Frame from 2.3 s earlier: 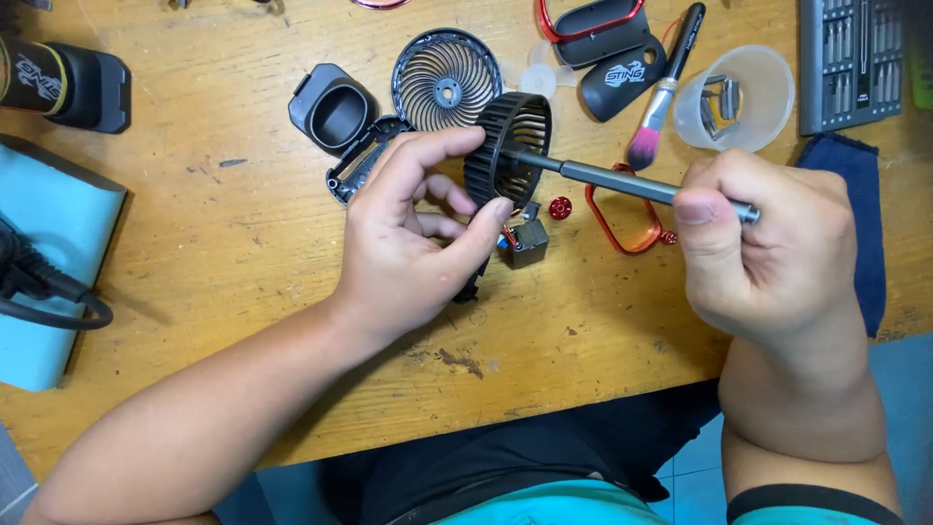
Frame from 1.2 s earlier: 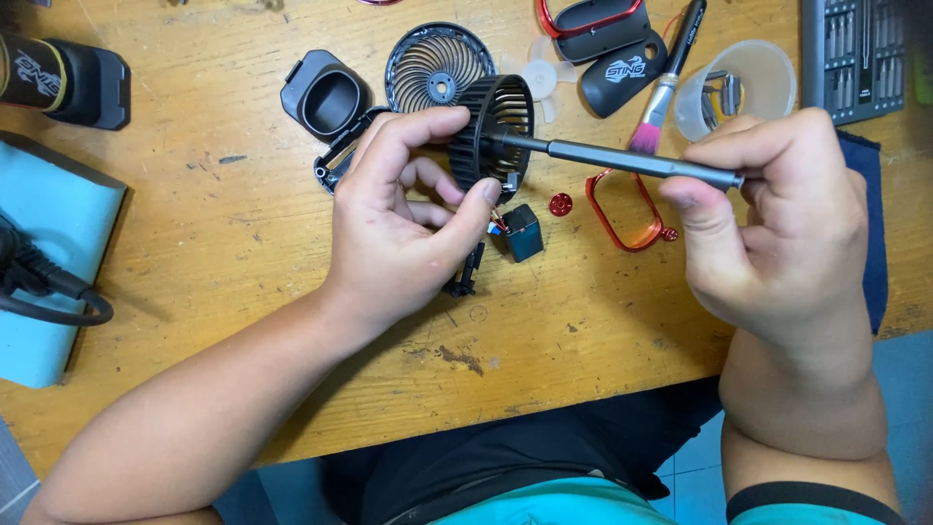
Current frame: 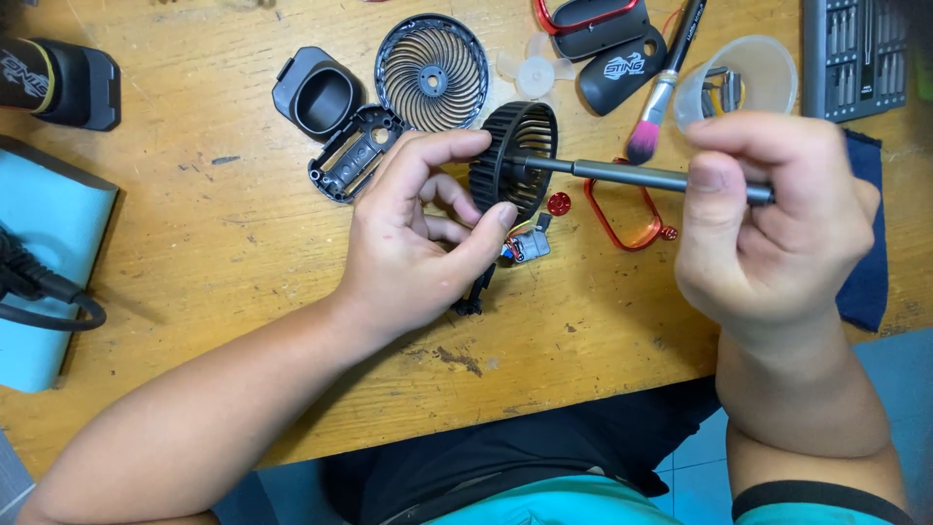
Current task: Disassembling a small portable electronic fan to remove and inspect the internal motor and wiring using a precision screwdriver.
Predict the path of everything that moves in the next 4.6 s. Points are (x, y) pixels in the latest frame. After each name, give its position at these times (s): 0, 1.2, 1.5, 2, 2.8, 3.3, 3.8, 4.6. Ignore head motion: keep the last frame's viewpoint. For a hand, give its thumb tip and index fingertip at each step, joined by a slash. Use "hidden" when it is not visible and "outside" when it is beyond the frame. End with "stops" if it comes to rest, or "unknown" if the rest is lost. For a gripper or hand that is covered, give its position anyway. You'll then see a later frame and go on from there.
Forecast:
gray precision screwdriver: (641, 176) (542, 213) (569, 247) (617, 200) (620, 189) (623, 193) (621, 178) (608, 142)
black fan housing with handle: (510, 169) (499, 155) (500, 156) (508, 166) (511, 168) (513, 169) (491, 164) (492, 157)
black motor cover: (518, 165) (498, 148) (499, 152) (508, 158) (506, 160) (507, 159) (491, 155) (491, 146)
black battery block with wires: (528, 244) (518, 231) (514, 223) (521, 231) (524, 233) (526, 239) (513, 236) (517, 237)
left hand: (505, 210)/(484, 147) (476, 184)/(464, 98) (478, 186)/(472, 102) (483, 191)/(481, 105) (486, 195)/(474, 107) (491, 200)/(480, 111) (475, 192)/(457, 105) (474, 185)/(454, 102)
right hand: (708, 153)/(705, 129) (555, 292)/(541, 279) (607, 351)/(556, 294) (618, 231)/(599, 225) (648, 200)/(628, 173) (651, 207)/(639, 179) (611, 206)/(622, 155) (609, 159)/(665, 60)

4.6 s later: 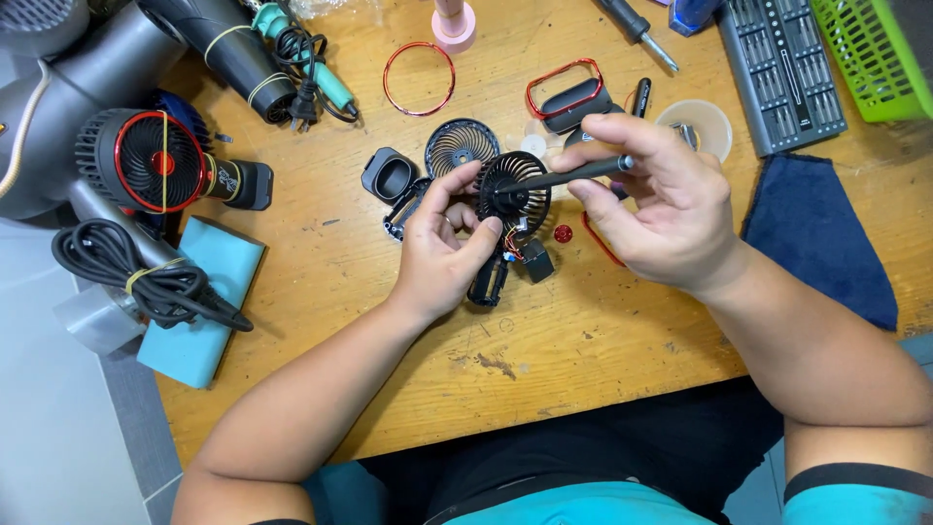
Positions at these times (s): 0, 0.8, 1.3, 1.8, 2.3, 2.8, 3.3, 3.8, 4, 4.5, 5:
gray precision screwdriver: (569, 175) (571, 175) (571, 175) (575, 180) (581, 185) (685, 96) (679, 62) (668, 69) (672, 66) (708, 64) (606, 186)
black fan housing with handle: (512, 204) (512, 205) (512, 206) (512, 207) (514, 208) (520, 216) (521, 231) stops
black motor cover: (509, 195) (512, 195) (514, 196) (516, 197) (517, 199) (522, 206) (516, 216) stops
black battery block with wires: (536, 262) (540, 260) (539, 260) (540, 260) (540, 262) (544, 268) (547, 278) stops
screwdriver bit: hidden hidden hidden hidden hidden (573, 119) (585, 103) (590, 107) (592, 108) (598, 113) hidden
left hand: (496, 222)/(478, 167) (501, 220)/(485, 167) (501, 220)/(484, 165) (504, 223)/(487, 166) (505, 223)/(489, 169) (506, 233)/(497, 171) (576, 147)/(560, 89) (588, 117)/(566, 97) (585, 108)/(580, 101) (541, 196)/(529, 148) (508, 234)/(520, 197)
right hand: (574, 187)/(590, 122) (569, 187)/(586, 138) (583, 181)/(594, 137) (580, 191)/(590, 125) (565, 188)/(569, 142) (653, 79)/(678, 61) (656, 43)/(681, 48) (657, 42)/(666, 55) (656, 43)/(675, 56) (700, 30)/(702, 50) (579, 194)/(620, 187)

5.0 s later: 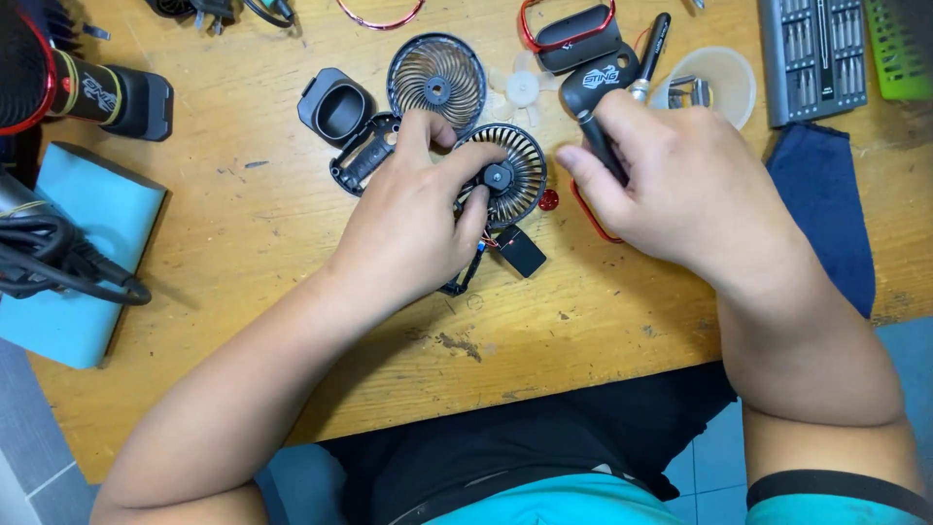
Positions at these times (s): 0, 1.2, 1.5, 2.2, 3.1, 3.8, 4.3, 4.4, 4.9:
gray precision screwdriver: (602, 146) (538, 208) (539, 213) (576, 200) (543, 226) (612, 230) (606, 230) (588, 253) (569, 286)
black fan housing with handle: (496, 190) (494, 183) (492, 186) (476, 167) (492, 187) (459, 176) (459, 177) (451, 171) (448, 172)
black motor cover: (497, 176) (506, 181) (517, 189) (489, 163) (500, 186) (459, 162) (460, 163) (451, 155) (448, 157)
black battery block with wires: (520, 251) (548, 270) hidden hidden hidden (523, 206) (524, 206) (516, 199) (525, 202)
left hand: (481, 196)/(499, 152) (493, 218)/(479, 145) (499, 221)/(491, 157) (475, 217)/(469, 101) (483, 240)/(487, 124) (444, 212)/(460, 88) (434, 216)/(454, 88) (428, 207)/(443, 84) (425, 208)/(443, 94)
right hand: (569, 154)/(618, 149) (516, 229)/(526, 180) (512, 234)/(510, 161) (527, 210)/(515, 158) (518, 230)/(506, 218) (639, 249)/(615, 202) (627, 253)/(604, 206) (597, 291)/(588, 230) (585, 353)/(580, 283)

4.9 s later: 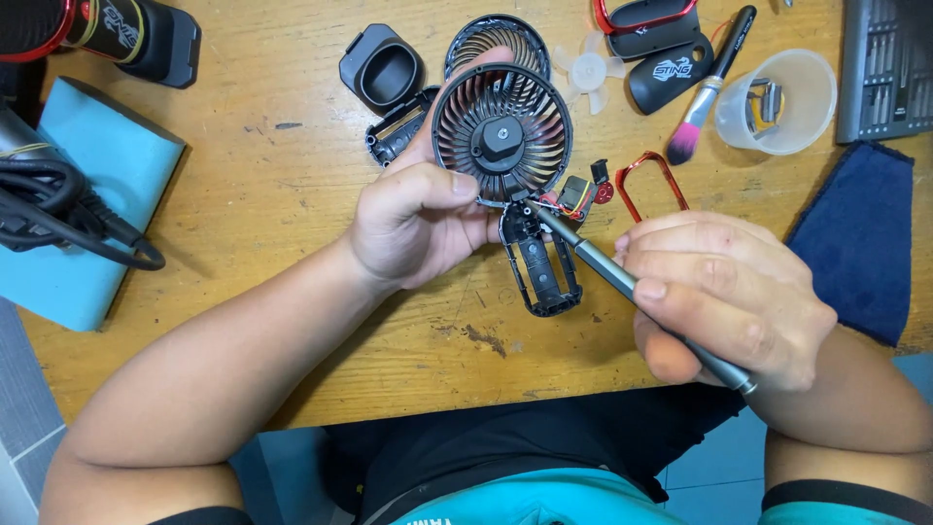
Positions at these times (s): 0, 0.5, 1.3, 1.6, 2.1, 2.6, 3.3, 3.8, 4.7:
gray precision screwdriver: (641, 298) (785, 285) (636, 193) (666, 168) (687, 147) (663, 176) (639, 188) (633, 187) (611, 195)
black fan housing with handle: (507, 157) (522, 166) (543, 187) (531, 162) (510, 187) (522, 219) stops
black motor cover: (497, 140) (516, 149) (585, 180) (611, 174) (630, 167) (590, 178) (576, 197) (576, 191) (567, 201)
black battery block with wires: (576, 197) (570, 211) (578, 231) (574, 234) (577, 223) (580, 225) (578, 235) (576, 230) (573, 240)
screwdriver bit: (528, 204) (623, 204) hidden hidden hidden hidden hidden hidden hidden
left hand: (474, 193)/(502, 69) (488, 213)/(527, 69) (520, 229)/(552, 96) (499, 195)/(527, 73) (500, 173)/(515, 124) (552, 228)/(552, 148) (564, 213)/(552, 190) (549, 200)/(551, 181) (542, 211)/(535, 187)
right hand: (658, 372)/(652, 294) (909, 407)/(821, 293) (587, 200)/(601, 161) (618, 191)/(615, 154) (648, 181)/(630, 143) (609, 194)/(598, 147) (588, 206)/(582, 167) (590, 200)/(578, 160) (579, 214)/(575, 171)

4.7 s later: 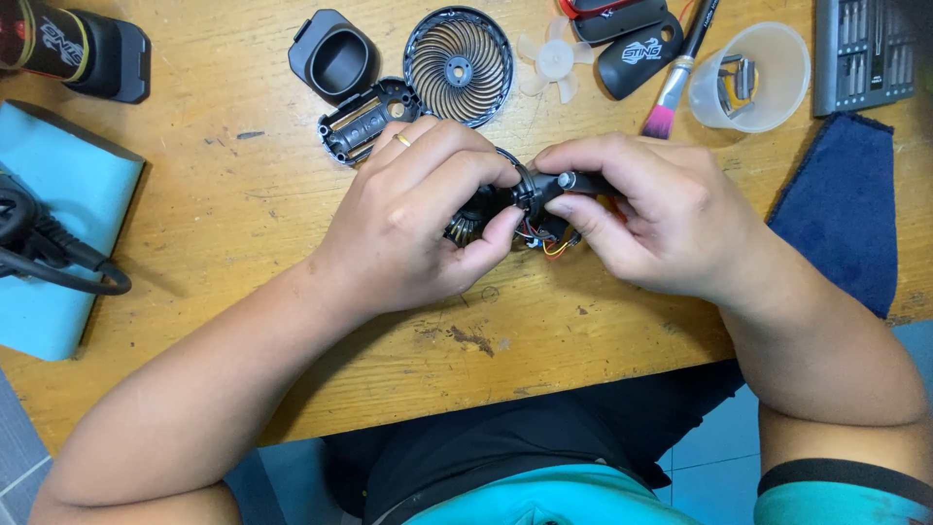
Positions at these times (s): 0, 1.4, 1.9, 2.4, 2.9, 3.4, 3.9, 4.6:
gray precision screwdriver: (586, 182) (657, 138) (625, 101) (613, 180) (651, 121) (662, 118) (617, 155) (631, 152)
black motor cover: (541, 191) (586, 143) (580, 99) (587, 80) stops
small silver motor: hidden (541, 199) (541, 208) (546, 202) (577, 133) (592, 137) (550, 183) (553, 168)
black battery block with wires: (551, 230) (548, 231) (552, 237) (557, 239) (531, 225) (537, 224) (541, 244) (545, 255)
left hand: (515, 203)/(506, 179) (528, 214)/(503, 197) (526, 218)/(515, 204) (540, 220)/(524, 195) (552, 283)/(525, 161) (524, 242)/(519, 197) (539, 257)/(535, 219) (554, 277)/(535, 248)
right hand: (555, 203)/(547, 160) (606, 152)/(604, 105) (588, 118)/(596, 86) (562, 216)/(544, 180) (586, 145)/(583, 104) (597, 144)/(601, 115) (572, 174)/(569, 168) (578, 164)/(573, 158)

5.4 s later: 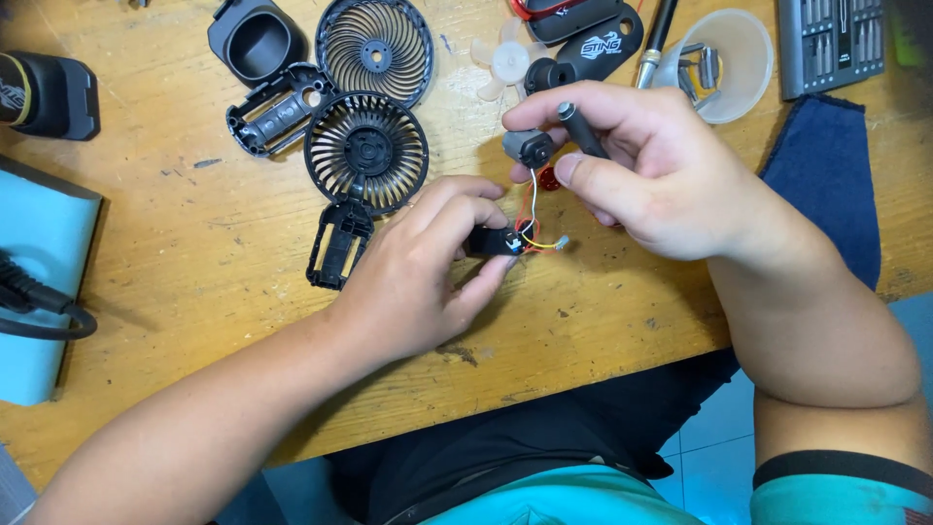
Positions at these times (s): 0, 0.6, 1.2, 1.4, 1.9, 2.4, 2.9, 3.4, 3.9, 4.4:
gray precision screwdriver: (585, 137) (591, 125) (720, 81) (718, 79) (671, 145) (720, 153) (542, 237) (750, 56) (706, 50) (697, 53)
small silver motor: (528, 147) (527, 125) (500, 139) stops
black battery block with wires: (494, 241) (506, 217) (499, 223) (494, 230) (513, 233) stops
screwdriver bit: hidden hidden (625, 197) (623, 193) (560, 250) (554, 281) hidden hidden hidden hidden
left hand: (507, 258)/(503, 224) (501, 243)/(507, 194) (505, 245)/(489, 213) (505, 248)/(492, 223) (547, 299)/(526, 253) (545, 299)/(533, 305) (520, 274)/(527, 222) (510, 277)/(519, 213) (515, 270)/(525, 220) (516, 264)/(527, 219)
right hand: (558, 156)/(511, 121) (555, 131)/(531, 110) outside/(736, 24) outside/(731, 20) (765, 77)/(673, 113) (830, 82)/(740, 120) (546, 254)/(559, 237) (731, 62)/(726, 63) (691, 72)/(688, 45) (682, 70)/(679, 41)

